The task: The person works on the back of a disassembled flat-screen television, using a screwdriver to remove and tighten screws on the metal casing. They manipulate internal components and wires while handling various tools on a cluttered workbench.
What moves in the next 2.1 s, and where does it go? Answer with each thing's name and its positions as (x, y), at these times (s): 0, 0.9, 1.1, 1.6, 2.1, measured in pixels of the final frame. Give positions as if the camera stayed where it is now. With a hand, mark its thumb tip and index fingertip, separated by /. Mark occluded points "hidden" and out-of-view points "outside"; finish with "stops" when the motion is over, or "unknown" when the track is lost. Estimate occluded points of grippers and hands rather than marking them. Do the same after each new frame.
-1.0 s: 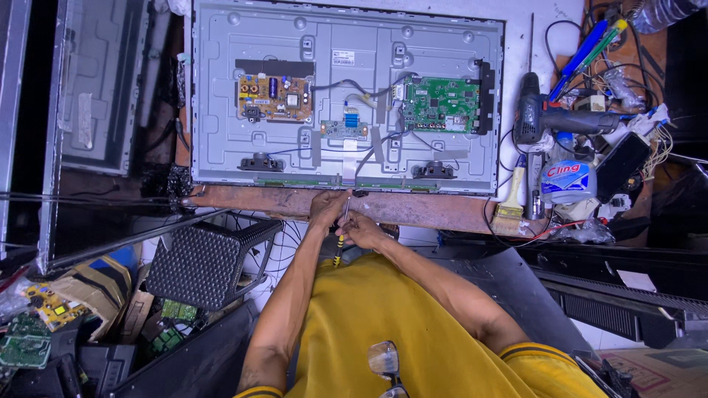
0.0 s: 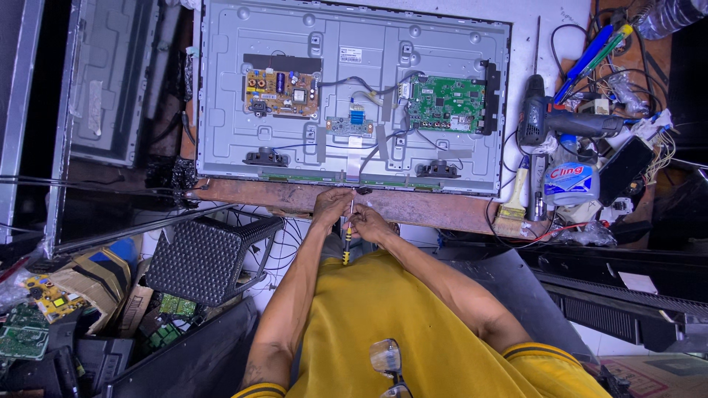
right hand: (348, 217)/(345, 215) (348, 217)/(346, 217) (343, 237)/(339, 232) (336, 235)/(337, 232) (340, 242)/(336, 238)

